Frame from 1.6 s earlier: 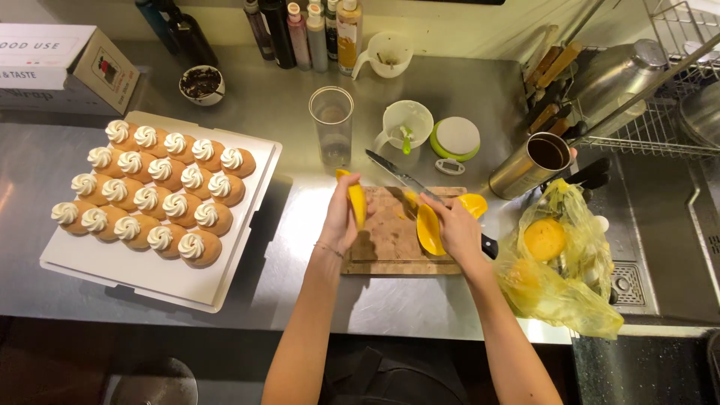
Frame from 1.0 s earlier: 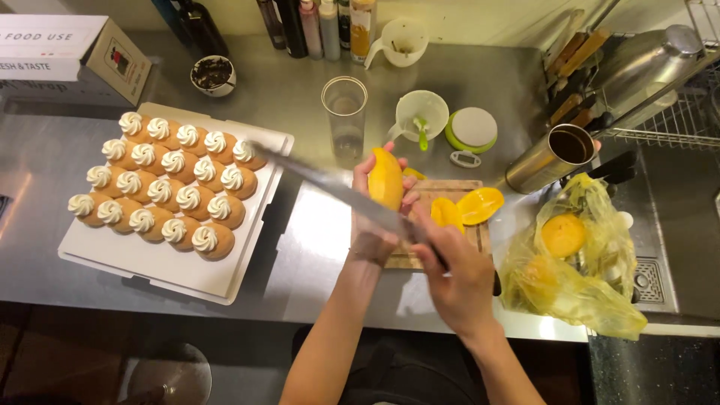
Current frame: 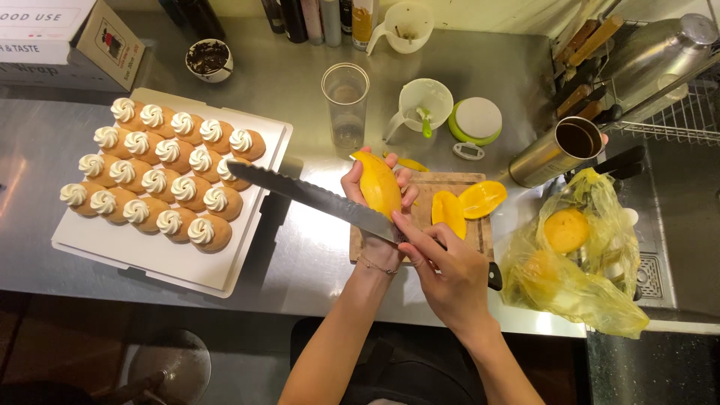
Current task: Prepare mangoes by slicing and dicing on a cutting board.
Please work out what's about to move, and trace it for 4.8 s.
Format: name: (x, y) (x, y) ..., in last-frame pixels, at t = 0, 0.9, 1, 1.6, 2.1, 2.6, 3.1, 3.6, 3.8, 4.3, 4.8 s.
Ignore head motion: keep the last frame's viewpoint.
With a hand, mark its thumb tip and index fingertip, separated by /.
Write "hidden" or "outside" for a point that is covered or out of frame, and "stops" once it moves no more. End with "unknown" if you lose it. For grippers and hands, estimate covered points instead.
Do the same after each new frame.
serrated knife with black handle: (360, 216) (366, 202) (367, 202) (377, 193) (387, 181) (392, 171) (439, 152) (452, 158) (360, 224) stops
yellow mango piece: (379, 185) (391, 200) (392, 199) (400, 216) (404, 220) (407, 230) (395, 226) (372, 207) (373, 197) stops
mango peel strip: hidden hidden hidden (417, 208) (423, 199) (433, 199) (440, 198) (423, 177) stops
left hand: (356, 165)/(370, 150) (368, 170)/(389, 154) (370, 171)/(392, 155) (376, 172)/(412, 159) (388, 178)/(426, 162) (392, 186)/(446, 165) (398, 196)/(429, 190) (362, 185)/(393, 184) (357, 177)/(387, 175) (349, 176)/(376, 178) (351, 174)/(375, 166)
right hand: (399, 247)/(398, 214) (412, 233)/(409, 198) (417, 233)/(411, 198) (427, 223)/(421, 187) (433, 214)/(429, 177) (444, 207)/(438, 167) (461, 191)/(457, 166) (462, 210)/(474, 177) (403, 247)/(400, 211) (395, 250)/(387, 218) (398, 246)/(396, 211)

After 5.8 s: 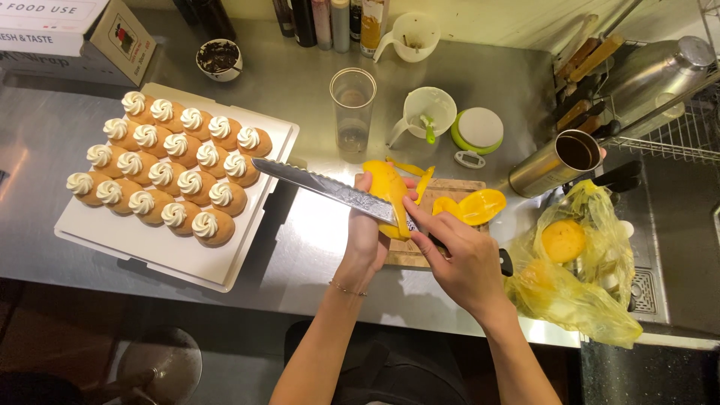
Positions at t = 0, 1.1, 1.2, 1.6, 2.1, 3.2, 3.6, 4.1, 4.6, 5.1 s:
serrated knife with black handle: (374, 207) (383, 187) (385, 184) (391, 184) (391, 192) (462, 174) (446, 179) (361, 225) stops
yellow mango piece: (387, 197) (399, 222) (400, 225) (402, 239) (395, 246) (368, 197) (371, 199) (374, 195) stops
mango peel strip: (399, 210) (416, 202) (417, 203) (432, 214) (435, 229) (468, 205) (416, 206) stops
left hand: (362, 174)/(391, 166) (387, 189)/(421, 181) (388, 195)/(423, 193) (394, 204)/(429, 207) (390, 225)/(405, 215) (356, 174)/(382, 170) (361, 177)/(385, 173) (360, 173)/(379, 169) (353, 172)/(382, 167) (356, 167)/(384, 170)
right hand: (410, 235)/(405, 198) (426, 224)/(423, 182) (428, 222)/(425, 180) (441, 223)/(432, 184) (447, 231)/(437, 208) (472, 202)/(480, 173) (461, 218)/(439, 187) (400, 253)/(393, 215) stops

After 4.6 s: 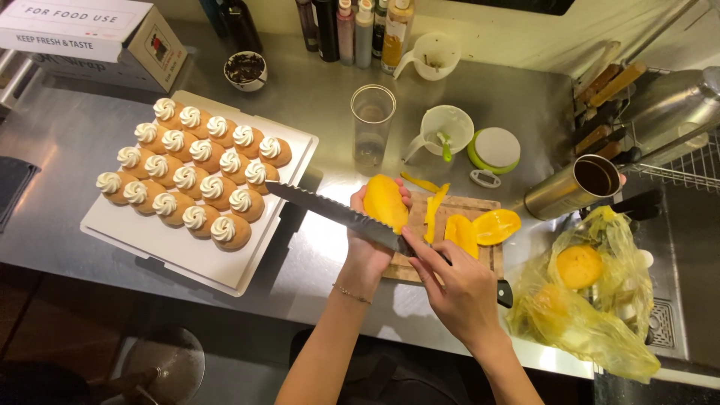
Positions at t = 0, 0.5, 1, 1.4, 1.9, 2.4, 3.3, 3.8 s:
serrated knife with black handle: (380, 233) (377, 234) (378, 227) (384, 223) (389, 217) (392, 214) (397, 205) (388, 206)
yellow mango piece: (385, 204) (385, 204) (385, 205) (391, 208) (397, 211) (401, 219) (404, 229) (404, 214)
left hand: (365, 185)/(394, 181) (370, 180)/(397, 183) (365, 181)/(391, 179) (371, 183)/(400, 186) (378, 183)/(410, 186) (382, 185)/(407, 178) (383, 186)/(415, 183) (395, 189)/(400, 171)
right hand: (411, 261)/(404, 230) (410, 262)/(405, 228) (412, 254)/(410, 214) (415, 254)/(413, 220) (422, 249)/(420, 210) (427, 246)/(426, 207) (432, 236)/(428, 201) (424, 237)/(422, 192)

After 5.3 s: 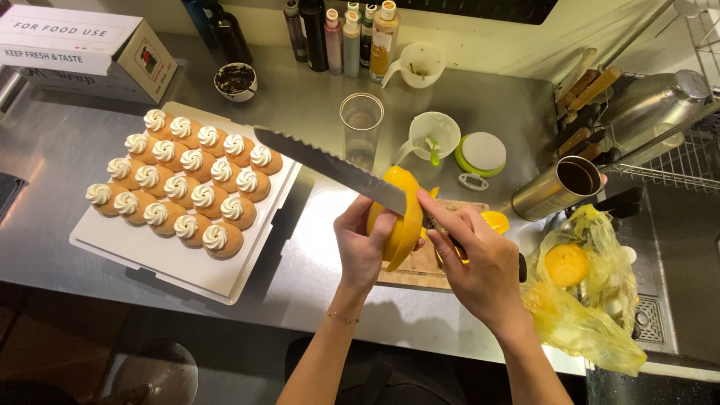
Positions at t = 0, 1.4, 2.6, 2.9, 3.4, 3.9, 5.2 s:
serrated knife with black handle: (385, 195) (415, 198) (385, 229) (390, 220) (397, 206) (405, 197) (460, 182)
yellow mango piece: (395, 217) (368, 213) (398, 209) (404, 212) (408, 218) (407, 227) (375, 255)
mango peel strip: hidden hidden hidden hidden (423, 229) (422, 237) (465, 227)
left hand: (392, 209)/(396, 200) (353, 189)/(371, 199) (384, 189)/(396, 186) (390, 191)/(398, 187) (394, 196)/(408, 190) (400, 209)/(419, 196) (391, 250)/(391, 240)
right hand: (426, 235)/(420, 194) (443, 237)/(449, 206) (414, 254)/(412, 219) (419, 246)/(422, 209) (429, 236)/(430, 200) (436, 231)/(439, 195) (486, 236)/(484, 211)

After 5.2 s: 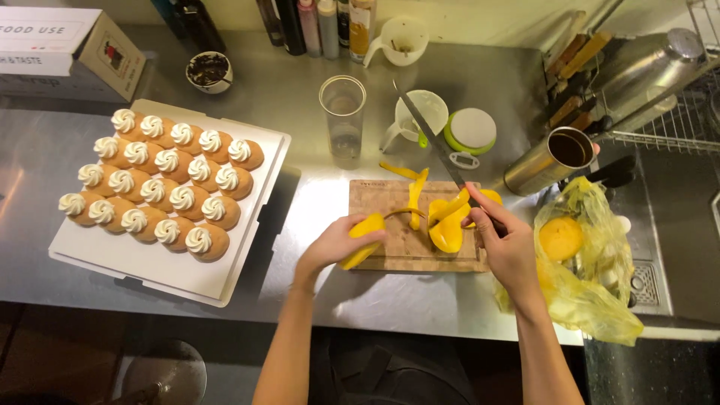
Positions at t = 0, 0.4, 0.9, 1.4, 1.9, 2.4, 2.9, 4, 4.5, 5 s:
serrated knife with black handle: (444, 158) (472, 194) (498, 206) (483, 194) (477, 193) (466, 194) (434, 198) (495, 248) (494, 275) (494, 275)
yellow mango piece: (363, 240) (391, 261) stops
mango peel strip: (398, 171) (398, 171) (398, 171) (398, 171) (398, 171) (398, 171) (398, 171) (398, 171) (398, 171) (398, 202)
mango peel strip: (419, 187) (419, 187) (419, 187) (444, 162) (427, 183) (425, 191) (441, 209) (428, 224) (425, 207) (420, 185)
thin mango peel strip: (403, 210) (403, 210) (403, 210) (393, 214) (382, 217) hidden hidden hidden (376, 228) (375, 232)
mango peel strip: (452, 205) (472, 236) (499, 250) (484, 230) (482, 228) (471, 229) (422, 228) hidden hidden hidden
left hand: (379, 233)/(380, 222) (394, 229)/(384, 207) (416, 223)/(408, 197) (407, 197)/(404, 195) (393, 224)/(385, 214) (409, 213)/(401, 201) (403, 202)/(419, 208) (422, 230)/(407, 214) (427, 233)/(419, 212) (412, 225)/(416, 214)
right hand: (474, 213)/(470, 186) (492, 246)/(491, 221) (519, 259)/(519, 235) (503, 238)/(503, 215) (498, 236)/(498, 215) (489, 237)/(487, 216) (453, 231)/(439, 207) (493, 293)/(508, 263) (493, 211)/(491, 196) (403, 209)/(405, 199)

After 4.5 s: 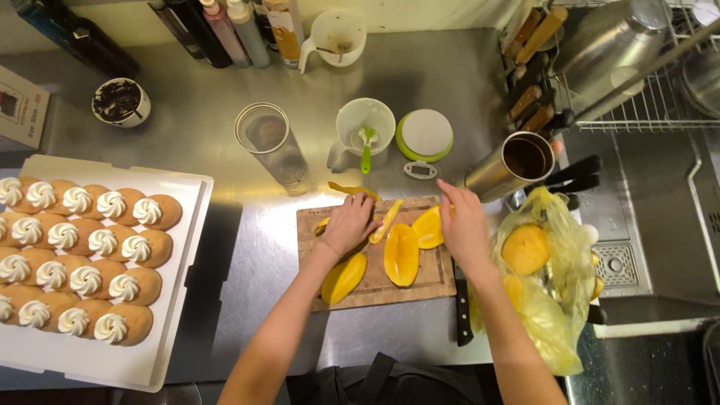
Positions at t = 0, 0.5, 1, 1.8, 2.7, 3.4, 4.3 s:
serrated knife with black handle: (460, 281) (460, 281) (460, 281) (460, 281) (460, 281) hidden (478, 240)
yellow mango piece: (344, 278) (344, 278) (344, 278) (344, 278) (344, 278) (344, 278) (361, 225)
mango peel strip: (351, 189) (348, 193) (376, 195) (368, 203) outside hidden hidden
mango peel strip: (349, 214) (331, 203) (309, 188) (291, 300) outside hidden hidden
mango peel strip: (386, 222) (386, 222) (386, 222) (366, 219) outside hidden hidden
thin mango peel strip: (323, 225) (322, 230) (309, 188) (291, 300) outside hidden hidden
mango peel strip: hidden hidden (308, 188) (291, 301) outside hidden hidden
left hand: (380, 225)/(369, 203) (364, 217)/(367, 205) (323, 192)/(321, 187) (256, 283)/(258, 273) outside outside (358, 246)/(352, 219)
right hand: (444, 200)/(441, 182) (356, 197)/(358, 186) (383, 195)/(382, 188) (387, 200)/(383, 191) outside outside (468, 284)/(482, 284)

